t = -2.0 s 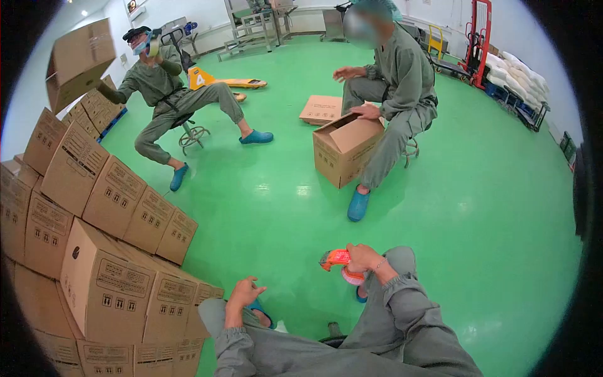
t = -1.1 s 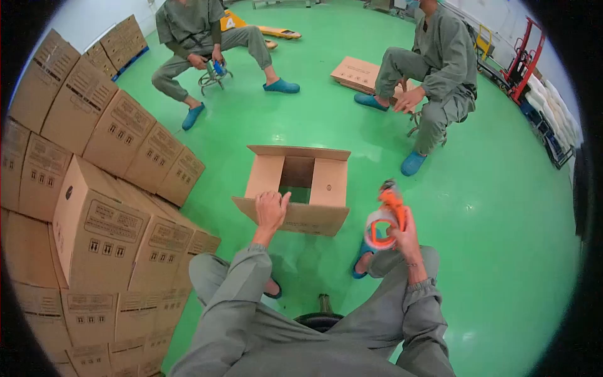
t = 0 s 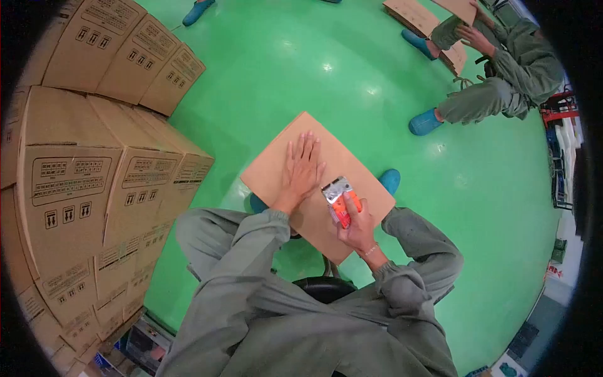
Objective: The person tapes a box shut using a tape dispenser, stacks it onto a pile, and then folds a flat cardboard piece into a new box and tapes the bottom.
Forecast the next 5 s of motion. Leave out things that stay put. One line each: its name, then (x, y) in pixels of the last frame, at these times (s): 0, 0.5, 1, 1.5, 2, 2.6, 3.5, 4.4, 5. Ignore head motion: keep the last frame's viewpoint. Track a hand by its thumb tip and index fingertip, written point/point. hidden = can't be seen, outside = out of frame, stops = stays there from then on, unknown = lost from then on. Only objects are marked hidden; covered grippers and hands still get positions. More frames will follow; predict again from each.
orange tape dispenser: (342, 204) (335, 200) (285, 165) (289, 174) (377, 247) (361, 217) (522, 239) (465, 231) (470, 233)
brown cardboard box: (318, 187) (311, 188) (313, 183) (314, 188) (318, 186) (303, 171) hidden hidden hidden
left hand: (323, 164)/(318, 140) (339, 158)/(321, 176) (271, 124)/(262, 133) (274, 128)/(264, 147) (285, 127)/(270, 144) (259, 116)/(244, 132) unknown
right hand: (339, 219)/(344, 191) (338, 219)/(334, 187) (298, 186)/(284, 154) (301, 192)/(287, 161) (385, 266)/(373, 238) (348, 233)/(347, 225) unknown

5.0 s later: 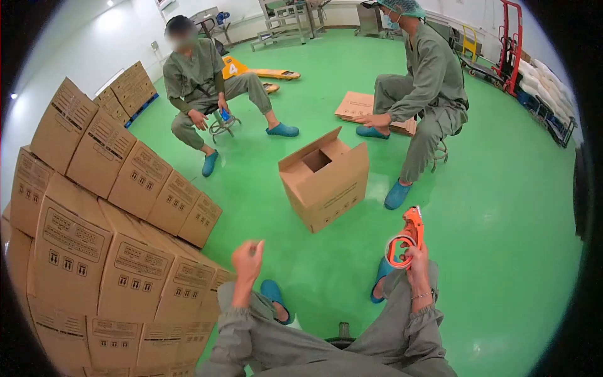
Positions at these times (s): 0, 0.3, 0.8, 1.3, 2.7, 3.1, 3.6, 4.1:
orange tape dispenser: (406, 240) (411, 239) (400, 235) (327, 256) (285, 260) (291, 263) (349, 283) (353, 290)
brown cardboard box: (324, 179) (307, 190) (305, 246) (304, 270) (318, 273) (306, 270) (300, 260) (295, 257)
left hand: (263, 248)/(255, 243) (307, 201)/(295, 182) (291, 270)/(277, 266) (303, 254)/(295, 240) (281, 249)/(278, 258) (281, 244)/(279, 258) (269, 230)/(262, 244) (264, 229)/(258, 243)
right hand: (408, 251)/(408, 236) (411, 250)/(412, 236) (398, 243)/(412, 221) (328, 266)/(327, 245) (296, 268)/(281, 255) (307, 275)/(291, 262) (360, 295)/(343, 277) (352, 296)/(349, 289)

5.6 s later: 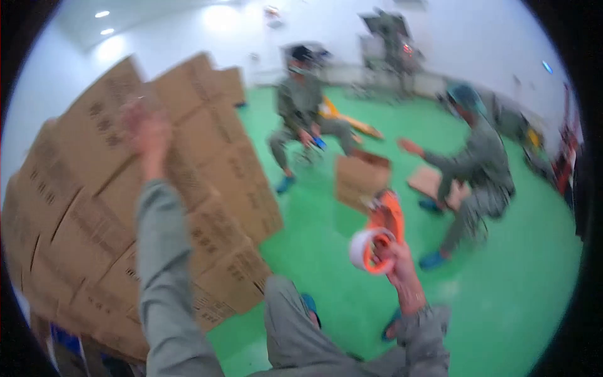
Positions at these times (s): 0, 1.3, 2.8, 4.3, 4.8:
orange tape dispenser: (379, 236) (391, 263) (382, 272) stops
brown cardboard box: (99, 121) hidden (157, 108) stops
left hand: (161, 110)/(134, 99) (315, 269)/(302, 264) (315, 251)/(310, 250) stops
right hand: (384, 249)/(377, 230) (390, 270)/(399, 261) (383, 278)/(391, 266) stops

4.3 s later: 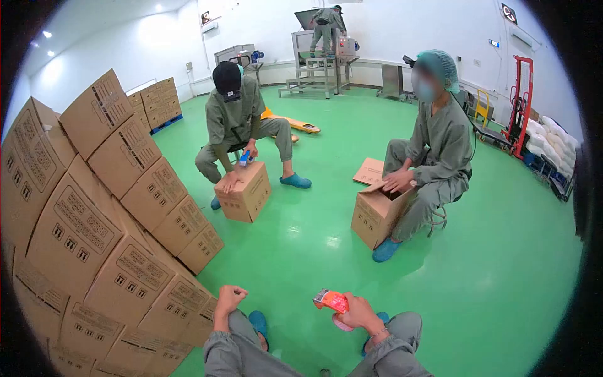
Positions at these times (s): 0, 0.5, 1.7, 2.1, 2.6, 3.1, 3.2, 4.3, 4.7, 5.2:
orange tape dispenser: (334, 306) (335, 307) (374, 282) (384, 287) (376, 271) (331, 302) (328, 304) (295, 298) (288, 296) (295, 301)
brown cardboard box: (382, 213) (382, 213) (315, 279) (326, 284) (301, 321) (295, 295) (295, 290) (277, 288) (294, 300) (292, 290)
left hand: (245, 293)/(244, 292) (246, 291)/(242, 293) (312, 284)/(301, 275) (308, 287)/(300, 288) (300, 331)/(289, 333) (310, 293)/(301, 279) (311, 293)/(303, 279) (275, 267)/(271, 275) (285, 293)/(279, 301) (289, 282)/(282, 294)
right hand: (335, 316)/(344, 299) (337, 316)/(344, 299) (374, 292)/(378, 273) (383, 296)/(393, 281) (369, 281)/(387, 265) (329, 313)/(334, 291) (326, 314)/(330, 293) (302, 309)/(295, 291) (296, 305)/(288, 290) (307, 316)/(294, 300)

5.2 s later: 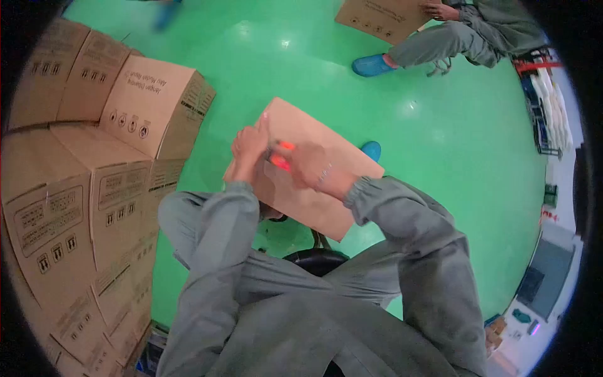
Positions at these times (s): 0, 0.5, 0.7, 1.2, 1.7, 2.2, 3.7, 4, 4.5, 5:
orange tape dispenser: (283, 156) (353, 203) (344, 195) (363, 200) (423, 212) (414, 196) (382, 198) (384, 196) (384, 210) (363, 208)
brown cardboard box: (303, 170) (291, 155) (287, 153) (289, 156) (395, 300) (375, 293) (106, 88) (107, 96) (114, 97) (114, 97)
left hand: (266, 115)/(252, 133) (250, 96)/(228, 117) (243, 94)/(219, 115) (232, 102)/(218, 123) (398, 330)/(270, 250) (309, 254)/(300, 252) (148, 74)/(120, 63) (133, 101)/(110, 90) (291, 197)/(276, 164) (308, 184)/(298, 158)
right hand: (305, 180)/(282, 154) (359, 216)/(349, 194) (348, 204)/(338, 185) (360, 211)/(359, 194) (420, 217)/(421, 197) (412, 203)/(405, 186) (382, 209)/(382, 188) (385, 207)/(383, 190) (394, 220)/(398, 196) (373, 214)/(375, 189)

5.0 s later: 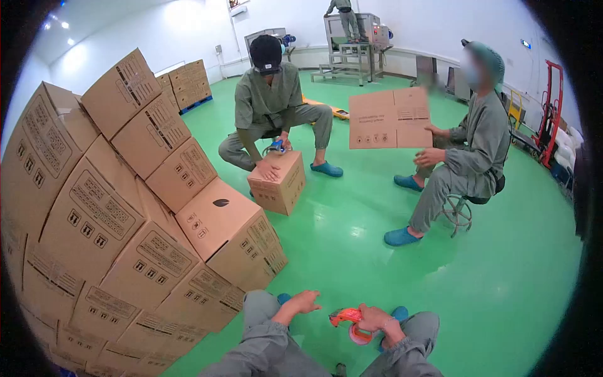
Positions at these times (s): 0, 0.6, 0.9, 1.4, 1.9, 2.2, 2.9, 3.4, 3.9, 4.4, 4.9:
orange tape dispenser: (352, 322) (347, 334) (346, 331) (346, 331) (348, 332) (348, 333) (347, 333) (346, 333) (349, 334) (349, 343) (391, 315)
brown cardboard box: (389, 119) (389, 119) (389, 119) (389, 119) (389, 119) (389, 119) (389, 119) (389, 119) (389, 119) (389, 119) (356, 286)
left hand: (320, 307)/(318, 294) (321, 304)/(318, 303) (321, 300)/(320, 298) (322, 302)/(323, 302) (325, 300)/(325, 299) (325, 298)/(326, 296) (323, 303)/(324, 302) (323, 303)/(323, 302) (327, 301)/(327, 299) (324, 297)/(326, 295) (335, 298)/(339, 293)
right hand: (358, 324)/(363, 313) (349, 336)/(354, 323) (349, 335)/(354, 322) (350, 336)/(355, 323) (351, 336)/(355, 323) (352, 336)/(356, 322) (351, 337)/(357, 324) (351, 337)/(356, 324) (352, 337)/(358, 324) (355, 341)/(350, 331) (396, 325)/(393, 299)

